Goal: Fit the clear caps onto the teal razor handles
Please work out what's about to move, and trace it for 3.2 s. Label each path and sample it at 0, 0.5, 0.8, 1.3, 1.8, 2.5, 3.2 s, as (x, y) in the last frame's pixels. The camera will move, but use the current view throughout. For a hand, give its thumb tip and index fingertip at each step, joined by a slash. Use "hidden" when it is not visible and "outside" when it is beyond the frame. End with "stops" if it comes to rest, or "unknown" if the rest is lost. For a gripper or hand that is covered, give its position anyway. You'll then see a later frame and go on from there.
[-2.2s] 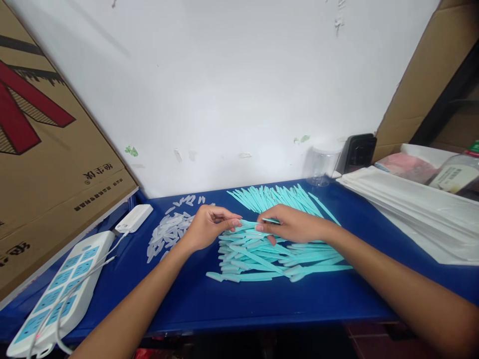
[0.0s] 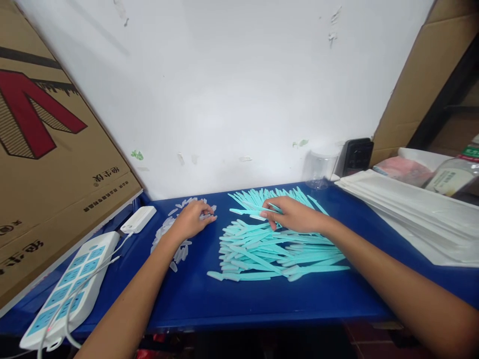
clear plastic cap: (213, 209) (221, 210) (226, 208) (227, 208) (230, 210) (234, 215) (239, 213)
left hand: (216, 217)/(213, 216) (224, 212)/(222, 213) (227, 209)/(227, 207) (228, 211)/(227, 207) (230, 214)/(229, 208) (236, 217)/(237, 213) (241, 218)/(244, 213)
right hand: (260, 215)/(274, 224) (260, 216)/(274, 224) (263, 214)/(275, 224) (263, 211)/(275, 223) (261, 215)/(274, 224) (257, 215)/(270, 227) (254, 224)/(261, 232)

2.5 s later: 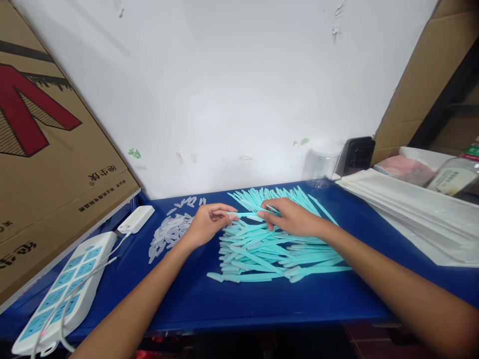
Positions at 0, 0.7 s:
right hand: (258, 215)/(271, 227) (255, 224)/(261, 232)

